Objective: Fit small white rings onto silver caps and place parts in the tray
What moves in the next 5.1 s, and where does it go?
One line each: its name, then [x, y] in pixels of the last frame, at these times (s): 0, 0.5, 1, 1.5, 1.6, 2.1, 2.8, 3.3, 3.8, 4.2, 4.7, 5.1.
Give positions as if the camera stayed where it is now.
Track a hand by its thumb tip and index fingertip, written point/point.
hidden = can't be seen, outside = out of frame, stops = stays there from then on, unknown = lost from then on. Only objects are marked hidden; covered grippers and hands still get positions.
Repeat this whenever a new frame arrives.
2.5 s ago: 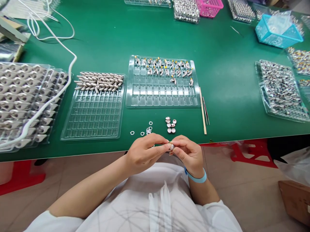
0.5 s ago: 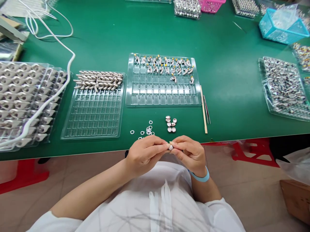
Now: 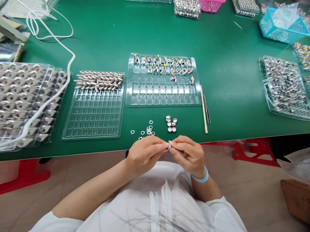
small silver and white capped part: [170, 146] [168, 141] [168, 143] [168, 141] [167, 141] [168, 142] [167, 144] [168, 141] [169, 141] [168, 139] [167, 137] [169, 140]
left hand: [163, 148]/[172, 147] [164, 145]/[171, 141] [164, 146]/[171, 143] [163, 145]/[171, 143] [163, 145]/[170, 143] [163, 146]/[170, 145] [163, 148]/[168, 147] [163, 146]/[168, 146] [164, 145]/[171, 145] [162, 144]/[170, 143] [161, 141]/[167, 141] [165, 143]/[170, 142]
right hand: [173, 150]/[170, 149] [171, 148]/[167, 139] [169, 149]/[165, 138] [171, 147]/[166, 139] [171, 148]/[166, 138] [171, 149]/[166, 138] [169, 150]/[165, 138] [170, 149]/[166, 138] [171, 148]/[167, 137] [170, 147]/[166, 136] [168, 143]/[165, 135] [171, 146]/[167, 137]

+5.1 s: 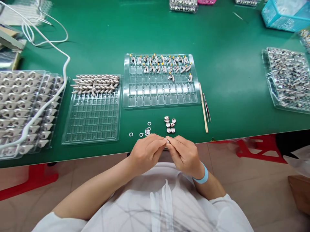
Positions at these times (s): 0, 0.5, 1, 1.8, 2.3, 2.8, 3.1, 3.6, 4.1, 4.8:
small silver and white capped part: [168, 142] [168, 144] [168, 145] [168, 147] [168, 146] [166, 143] [167, 140] [170, 145] [170, 146] [168, 150]
left hand: [164, 145]/[168, 144] [162, 147]/[170, 147] [160, 147]/[170, 146] [160, 150]/[168, 150] [162, 150]/[171, 150] [161, 147]/[169, 146] [161, 144]/[168, 144] [166, 146]/[170, 147] [168, 149]/[169, 143] [169, 152]/[169, 152]
right hand: [169, 147]/[165, 138] [170, 150]/[166, 138] [170, 150]/[165, 140] [169, 153]/[165, 143] [170, 153]/[166, 141] [168, 149]/[165, 138] [169, 146]/[165, 136] [173, 149]/[169, 139] [174, 151]/[170, 142] [171, 155]/[165, 144]

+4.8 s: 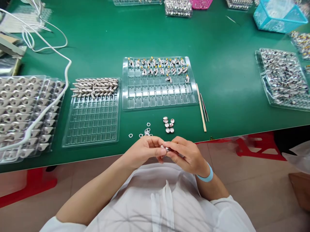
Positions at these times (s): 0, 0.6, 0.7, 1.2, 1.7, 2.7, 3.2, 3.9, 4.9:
left hand: [168, 152]/[168, 151] [169, 150]/[169, 152] [170, 150]/[170, 152] [169, 149]/[169, 152] [169, 149]/[169, 152] [163, 150]/[172, 146] [161, 150]/[169, 147] [162, 151]/[168, 148] [160, 147]/[168, 146]

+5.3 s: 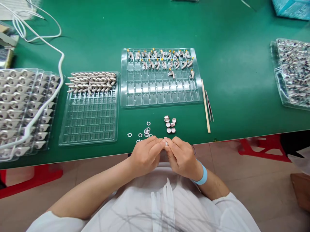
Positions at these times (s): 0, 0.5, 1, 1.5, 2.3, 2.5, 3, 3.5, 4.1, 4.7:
small silver and white capped part: [166, 144] [168, 145] [168, 144] [169, 144] [167, 151] [167, 151] [167, 152] [167, 155] [166, 156] [166, 161]
left hand: [160, 147]/[169, 145] [164, 147]/[169, 144] [165, 148]/[168, 146] [164, 148]/[170, 146] [168, 154]/[168, 151] [167, 155]/[168, 153] [168, 155]/[168, 153] [168, 159]/[166, 160] [167, 158]/[165, 162] [169, 162]/[166, 168]
right hand: [169, 149]/[163, 139] [172, 151]/[167, 138] [170, 153]/[166, 136] [171, 150]/[165, 138] [171, 156]/[166, 142] [171, 156]/[165, 142] [171, 157]/[165, 143] [171, 161]/[163, 149] [170, 161]/[164, 150] [171, 167]/[165, 155]

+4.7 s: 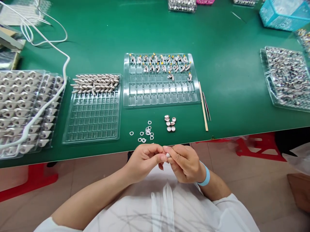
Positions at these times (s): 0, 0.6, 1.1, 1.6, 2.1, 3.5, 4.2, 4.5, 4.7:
small silver and white capped part: [168, 155] [169, 152] [171, 146] [171, 147] [170, 143] [172, 144] [174, 147] [172, 145] [172, 143]
left hand: [170, 156]/[167, 162] [171, 152]/[169, 155] [173, 149]/[172, 147] [170, 150]/[171, 149] [169, 146]/[170, 145] [168, 147]/[173, 145] [170, 148]/[176, 147] [169, 147]/[173, 145] [169, 146]/[173, 144]
right hand: [172, 162]/[167, 149] [173, 157]/[168, 143] [175, 152]/[171, 139] [175, 150]/[169, 142] [175, 144]/[170, 137] [176, 145]/[170, 139] [177, 147]/[172, 143] [176, 145]/[171, 141] [176, 146]/[173, 137]

